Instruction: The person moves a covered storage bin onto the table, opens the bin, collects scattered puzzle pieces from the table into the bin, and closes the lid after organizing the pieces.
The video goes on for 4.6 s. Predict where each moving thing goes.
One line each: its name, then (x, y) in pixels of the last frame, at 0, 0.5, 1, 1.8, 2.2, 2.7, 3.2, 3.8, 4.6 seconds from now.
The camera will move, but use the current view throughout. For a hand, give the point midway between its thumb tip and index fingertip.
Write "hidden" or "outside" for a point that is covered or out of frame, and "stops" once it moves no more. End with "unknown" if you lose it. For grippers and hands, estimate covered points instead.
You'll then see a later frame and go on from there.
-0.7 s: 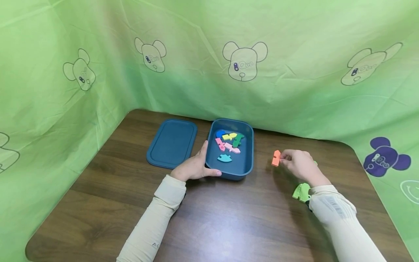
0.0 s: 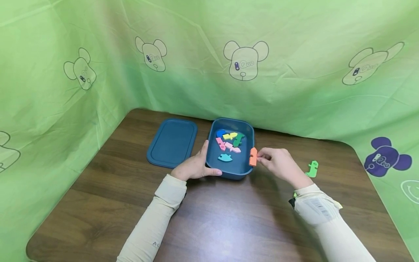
orange puzzle piece: (253, 156) (246, 159) (247, 159) (247, 159) (247, 159) (247, 159) (232, 163) stops
right hand: (268, 160) (261, 162) (263, 162) (263, 162) (262, 162) (262, 163) (263, 162) (285, 164) (319, 176)

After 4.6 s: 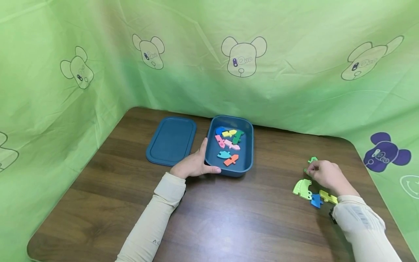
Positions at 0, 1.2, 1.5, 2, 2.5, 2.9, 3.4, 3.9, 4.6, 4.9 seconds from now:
green L-shaped puzzle piece: (311, 163) (297, 164) (295, 164) (292, 164) (282, 158) (272, 150) (257, 148) (239, 149) (213, 153) (211, 152)
right hand: (319, 173) (312, 169) (308, 170) (307, 168) (297, 162) (287, 155) (273, 153) (253, 154) (227, 156) (226, 155)

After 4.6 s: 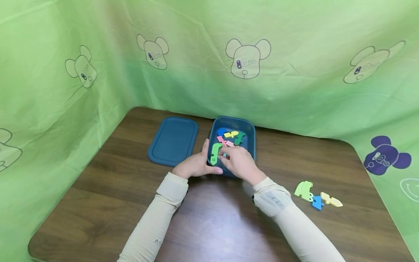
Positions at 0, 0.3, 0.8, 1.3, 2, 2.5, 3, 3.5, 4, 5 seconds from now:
pale yellow puzzle piece: (331, 200) (331, 200) (331, 200) (331, 200) (331, 200) (331, 200) (331, 200) (331, 200) (336, 198) (336, 193)
right hand: (230, 157) (228, 156) (227, 154) (227, 153) (226, 151) (237, 152) (272, 149) (326, 176) (345, 198) (351, 196)

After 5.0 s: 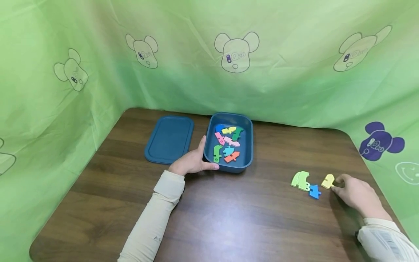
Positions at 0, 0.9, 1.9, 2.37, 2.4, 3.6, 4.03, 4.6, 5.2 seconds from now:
pale yellow puzzle piece: (329, 181) (319, 174) (277, 149) (256, 140) (254, 139) (219, 128) (216, 129) (213, 130) (211, 133)
right hand: (346, 184) (333, 180) (294, 154) (273, 145) (272, 144) (234, 131) (230, 132) (227, 131) (227, 135)

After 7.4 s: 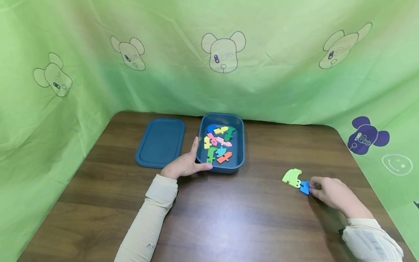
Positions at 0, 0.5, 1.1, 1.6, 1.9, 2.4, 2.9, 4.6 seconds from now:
small blue puzzle piece: (305, 187) (301, 175) (258, 159) (237, 158) (236, 159) (235, 159) (234, 164) (219, 163)
right hand: (322, 190) (317, 179) (274, 164) (253, 160) (253, 161) stops

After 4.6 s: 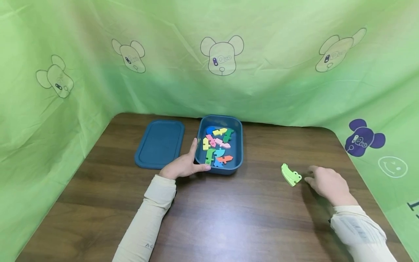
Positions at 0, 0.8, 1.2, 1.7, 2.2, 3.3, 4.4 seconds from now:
light green crocodile head puzzle piece: (291, 175) (284, 172) (279, 170) (269, 157) (257, 145) (228, 130) (222, 127)

